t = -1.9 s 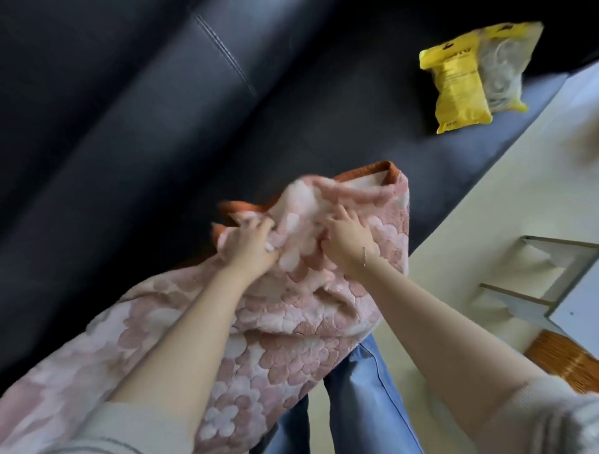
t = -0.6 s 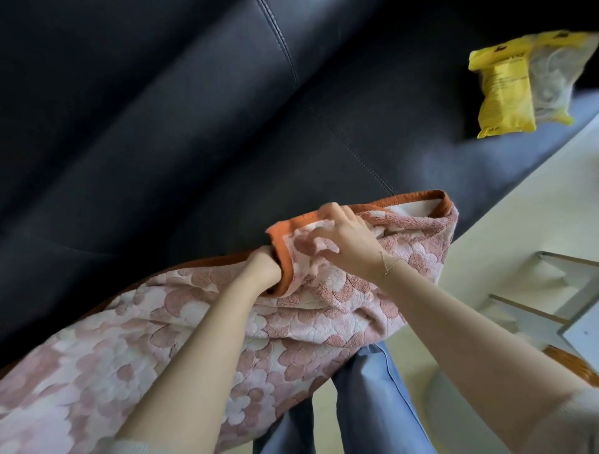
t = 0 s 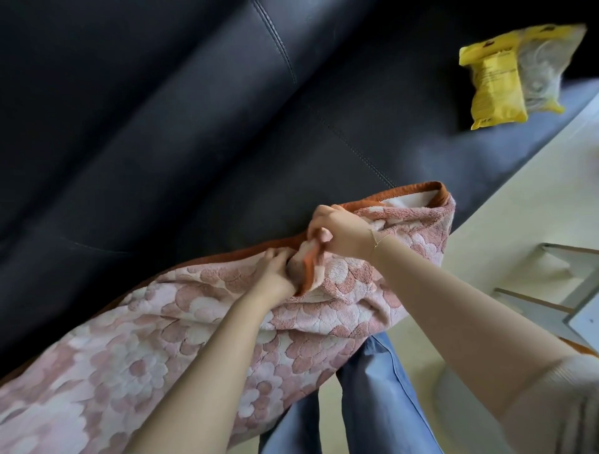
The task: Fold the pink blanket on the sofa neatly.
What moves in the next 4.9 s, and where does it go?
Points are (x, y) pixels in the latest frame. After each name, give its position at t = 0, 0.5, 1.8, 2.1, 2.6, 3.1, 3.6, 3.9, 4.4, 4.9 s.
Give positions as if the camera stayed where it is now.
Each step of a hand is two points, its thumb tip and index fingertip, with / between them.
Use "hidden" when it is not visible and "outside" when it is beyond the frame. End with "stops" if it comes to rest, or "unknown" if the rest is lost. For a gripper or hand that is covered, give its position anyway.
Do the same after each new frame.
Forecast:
pink floral blanket: (262, 337) (272, 341) (284, 324) (309, 293) (323, 277) (314, 271) (321, 268) (325, 266) (341, 268) (453, 153)
left hand: (300, 276)/(294, 254) (319, 252)/(313, 241) (309, 147)/(311, 152) (340, 149)/(347, 137) (353, 123)/(357, 122) (353, 127)/(357, 125) (258, 52)/(272, 53) (333, 122)/(307, 77) (304, 94)/(280, 89) unknown
right hand: (327, 239)/(306, 234) (337, 293)/(344, 286) (366, 218)/(368, 230) (394, 193)/(393, 192) (386, 150)/(375, 145) (369, 131)/(364, 136) (419, 194)/(422, 195) (453, 205)/(458, 207) (496, 196)/(492, 182) outside

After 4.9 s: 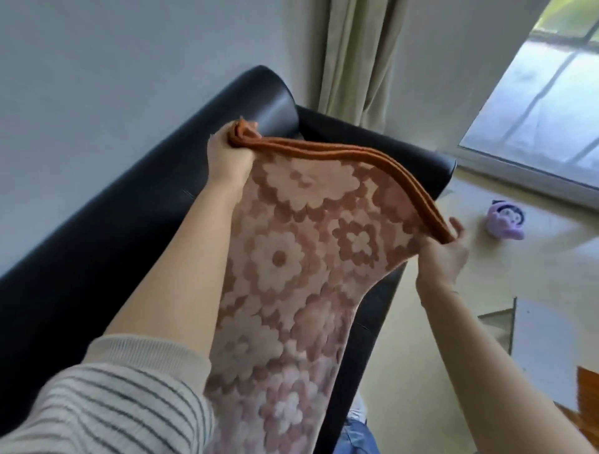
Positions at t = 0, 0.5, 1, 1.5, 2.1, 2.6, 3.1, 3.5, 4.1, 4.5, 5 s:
pink floral blanket: (290, 290) outside outside outside outside outside outside outside outside outside outside
left hand: (253, 135)/(261, 131) (108, 414)/(106, 404) outside outside outside outside outside outside outside outside outside
right hand: (418, 236)/(440, 218) outside outside outside outside outside outside outside outside outside unknown

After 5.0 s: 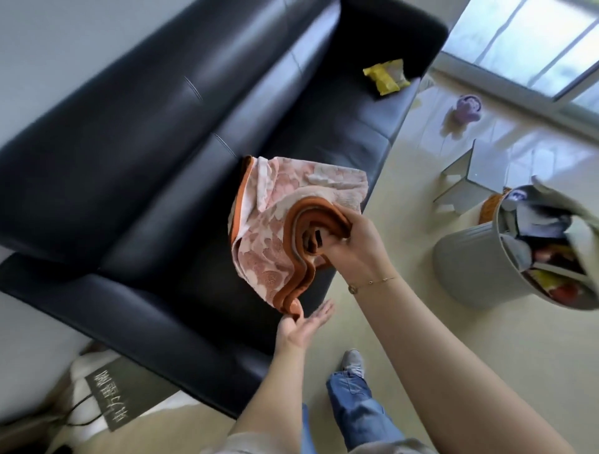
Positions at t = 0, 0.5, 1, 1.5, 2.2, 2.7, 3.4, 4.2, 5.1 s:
pink floral blanket: (285, 215) (301, 212) (305, 216) (287, 238) (304, 178) (315, 83) (261, 246) (265, 243) (270, 238)
left hand: (300, 303)/(318, 297) (298, 244)/(313, 237) (226, 267)/(223, 269) (146, 272)/(156, 274) (201, 72)/(200, 91) outside (160, 264)/(153, 269) (235, 283)/(237, 269) (306, 276)/(304, 278)
right hand: (326, 206)/(317, 199) (402, 183)/(405, 175) (419, 217)/(428, 207) (408, 284)/(392, 290) (425, 124)/(438, 128) (510, 13)/(505, 13) (294, 348)/(299, 347) (293, 355)/(296, 353) (355, 297)/(352, 294)

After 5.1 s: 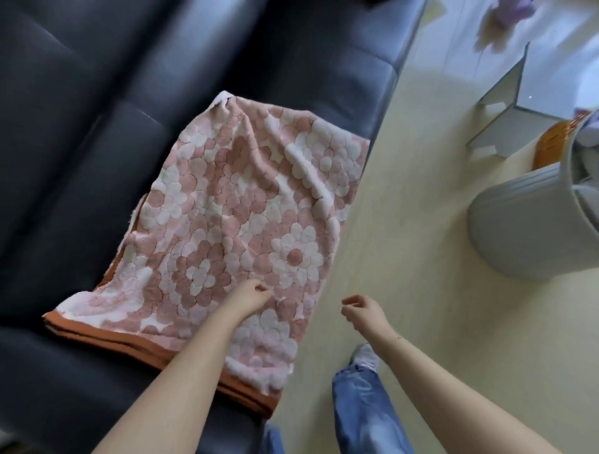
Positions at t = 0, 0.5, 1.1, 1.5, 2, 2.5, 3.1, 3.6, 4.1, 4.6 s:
pink floral blanket: (234, 239) (234, 239) (236, 213) (239, 210) (258, 221) (249, 210) (248, 224) (250, 224) (260, 207) (260, 199)
left hand: (269, 291)/(268, 291) (317, 198)/(314, 189) (309, 130)/(289, 115) (271, 114)/(267, 105) (246, 87)/(241, 96) (228, 72)/(237, 88) (222, 121)/(206, 118) (222, 109)/(216, 114) (221, 66)/(213, 80) (204, 59)/(208, 65)
right hand: (344, 311)/(341, 305) (386, 203)/(379, 201) (371, 133)/(369, 136) (353, 112)/(351, 103) (302, 131)/(297, 129) (300, 128)/(294, 126) (296, 120)/(290, 120) (264, 95)/(268, 103) (276, 83)/(274, 88) (300, 118)/(312, 116)

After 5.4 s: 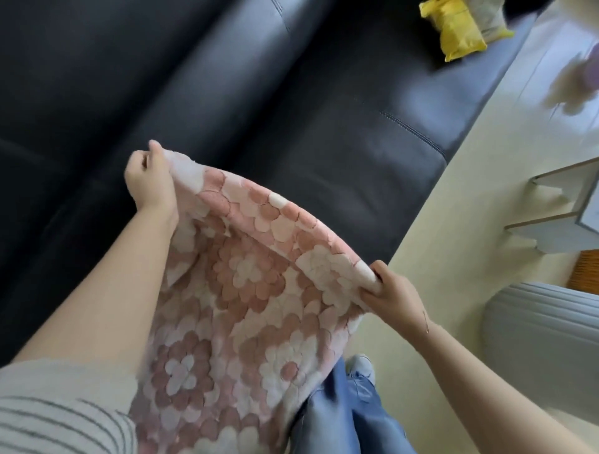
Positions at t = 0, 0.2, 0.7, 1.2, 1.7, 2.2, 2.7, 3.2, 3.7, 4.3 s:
pink floral blanket: (243, 318) (207, 427) outside outside outside outside outside outside outside outside
left hand: (154, 144)/(160, 168) (107, 191)/(120, 211) outside (39, 409)/(20, 404) (10, 426)/(9, 419) (83, 365)/(74, 356) (55, 358)/(58, 334) (186, 354)/(163, 312) (179, 360)/(168, 329) outside
right hand: (364, 291)/(372, 285) (352, 346)/(355, 337) outside outside outside (204, 388)/(203, 350) (214, 370)/(217, 344) (223, 330)/(233, 329) (247, 390)/(272, 370) (289, 428)/(281, 429)

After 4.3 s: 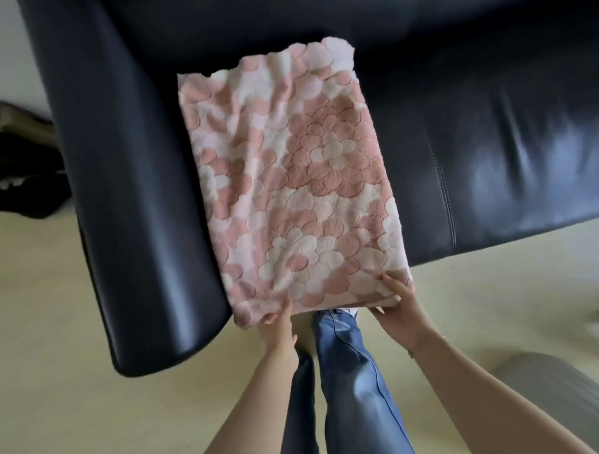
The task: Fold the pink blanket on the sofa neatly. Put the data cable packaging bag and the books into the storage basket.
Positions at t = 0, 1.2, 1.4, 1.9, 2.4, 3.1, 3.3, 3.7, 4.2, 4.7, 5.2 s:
pink floral blanket: (290, 183) (211, 186) (274, 122) (281, 101) (282, 73) (282, 73) (282, 73) (282, 73) hidden hidden hidden
left hand: (290, 292)/(285, 308) (204, 177)/(209, 189) (213, 109)/(223, 127) (291, 169)/(275, 140) (281, 157)/(275, 138) unknown
right hand: (378, 279)/(376, 273) (396, 148)/(392, 157) (362, 89)/(364, 101) (339, 148)/(341, 116) (361, 143)/(353, 121) unknown

